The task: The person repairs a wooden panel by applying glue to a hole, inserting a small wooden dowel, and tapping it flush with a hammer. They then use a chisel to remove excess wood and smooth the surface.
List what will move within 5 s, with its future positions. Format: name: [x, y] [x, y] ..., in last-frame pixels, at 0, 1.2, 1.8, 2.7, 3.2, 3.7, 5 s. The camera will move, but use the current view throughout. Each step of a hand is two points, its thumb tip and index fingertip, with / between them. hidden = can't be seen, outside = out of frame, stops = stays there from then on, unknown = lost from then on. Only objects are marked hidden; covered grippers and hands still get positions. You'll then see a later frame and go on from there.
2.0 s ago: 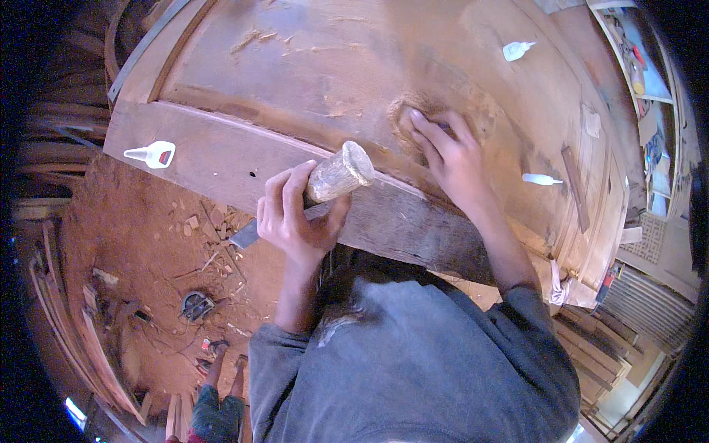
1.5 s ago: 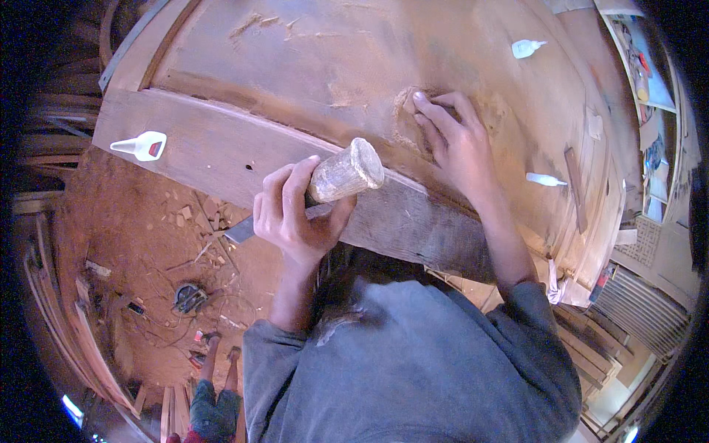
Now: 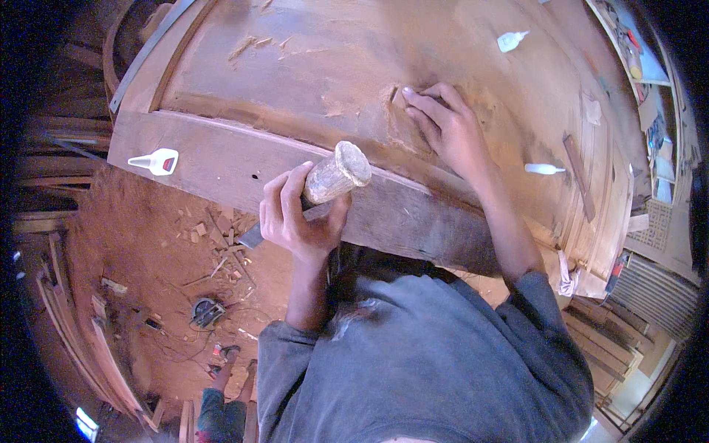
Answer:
wooden-handled chisel: [315, 188] [330, 176] [315, 191] [311, 184] stops
small wooden block: [402, 100] hidden [471, 113] [403, 92] [413, 115] [407, 105] [408, 109]
left hand: [348, 180]/[309, 162] [377, 171]/[346, 144] [351, 185]/[312, 163] [341, 179]/[306, 158] stops
right hand: [415, 118]/[409, 97] [431, 112]/[431, 94] [478, 124]/[481, 102] [416, 105]/[414, 84] [425, 134]/[422, 111] [418, 122]/[420, 100] [422, 125]/[421, 104]

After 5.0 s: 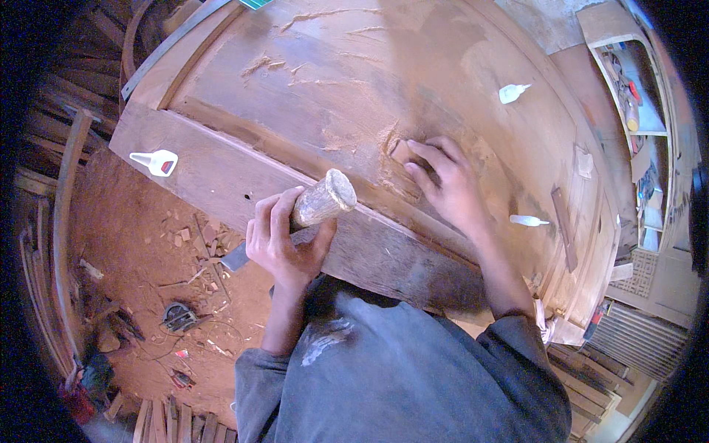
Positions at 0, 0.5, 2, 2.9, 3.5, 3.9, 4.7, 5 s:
small wooden block: [403, 152] [412, 159] [440, 133] [446, 134] stops
small white glue bottle: [527, 220] [527, 220] [527, 220] [523, 217] [456, 169] [440, 171] stops
left hand: [329, 212]/[300, 188] [330, 213]/[300, 188] [332, 215]/[304, 190] [326, 224]/[288, 200] [339, 225]/[302, 197] stops
right hand: [415, 169]/[416, 148] [420, 173]/[421, 153] [441, 144]/[443, 127] [514, 223]/[520, 216] [453, 178]/[450, 174] [431, 177]/[436, 175] stops

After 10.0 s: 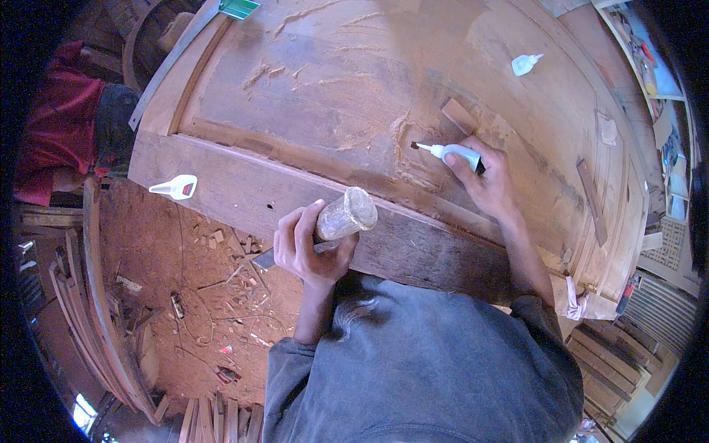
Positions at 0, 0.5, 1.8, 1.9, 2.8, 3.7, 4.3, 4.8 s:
wooden-handled chisel: [323, 225] [323, 225] [288, 214] [286, 216] [248, 192] [249, 194] [239, 191] [251, 193]
small white glue bottle: [456, 155] [576, 158] [573, 147] stops
left hand: [356, 222]/[317, 200] [351, 220]/[314, 202] [316, 197]/[281, 193] [313, 196]/[278, 193] [273, 186]/[234, 177] [274, 185]/[236, 178] [267, 183]/[229, 178] [278, 183]/[239, 177]
right hand: [446, 158]/[451, 153] [582, 165]/[574, 150] [625, 241]/[627, 236] [621, 251]/[622, 246] [534, 271]/[554, 255] [567, 270]/[579, 261] [562, 273]/[572, 259] [563, 279]/[571, 261]

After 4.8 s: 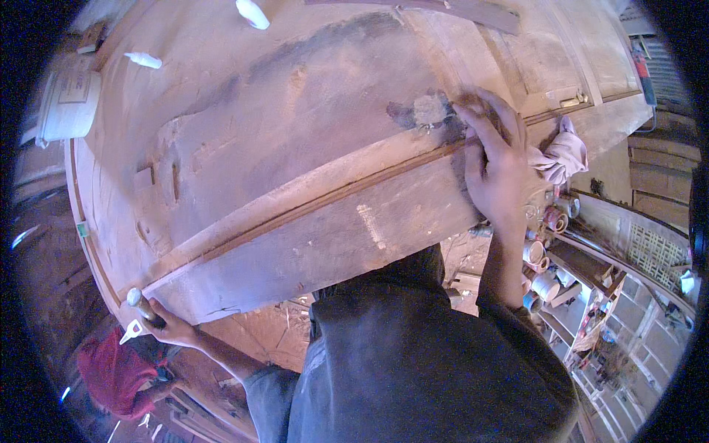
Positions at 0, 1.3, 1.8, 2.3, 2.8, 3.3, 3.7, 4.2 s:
wooden-handled chisel: [148, 312] [159, 309] stops
right hand: [481, 142]/[464, 107] [452, 143]/[443, 117] [445, 135]/[441, 109] [444, 136]/[440, 110] [442, 134]/[440, 109] [442, 133]/[440, 108] [443, 132]/[441, 109] [446, 129]/[442, 106]

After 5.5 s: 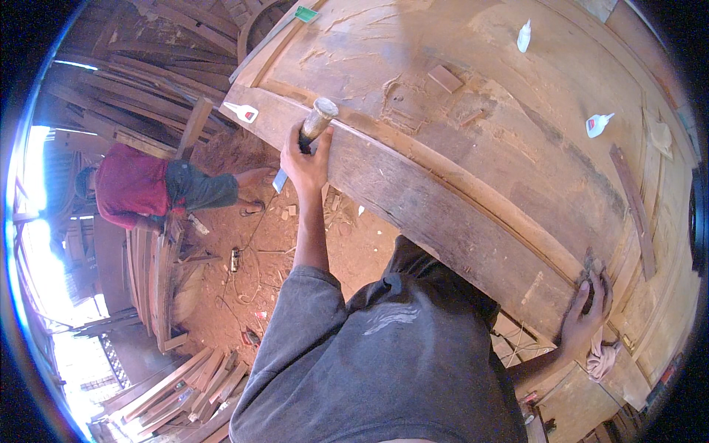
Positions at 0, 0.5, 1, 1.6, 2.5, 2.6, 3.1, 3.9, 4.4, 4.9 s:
wooden-handled chisel: [307, 137] [307, 137] [307, 138] [305, 130] [497, 137] [496, 137] [484, 132] [495, 147] [488, 143] [485, 134]
left hand: [330, 128]/[306, 121] [329, 128]/[306, 122] [329, 128]/[305, 121] [334, 129]/[317, 116] [522, 168]/[530, 148] [520, 167]/[527, 147] [514, 163]/[517, 147] [527, 161]/[538, 143] [535, 187]/[532, 148] [534, 181]/[529, 142]
right hand: [589, 285]/[597, 273] [589, 284]/[596, 272] [589, 284]/[597, 273] [585, 287]/[593, 276] [592, 283]/[597, 270] [592, 283]/[597, 271] [621, 275]/[632, 264] [592, 171]/[578, 155] [570, 164]/[556, 156] [568, 157]/[550, 153]

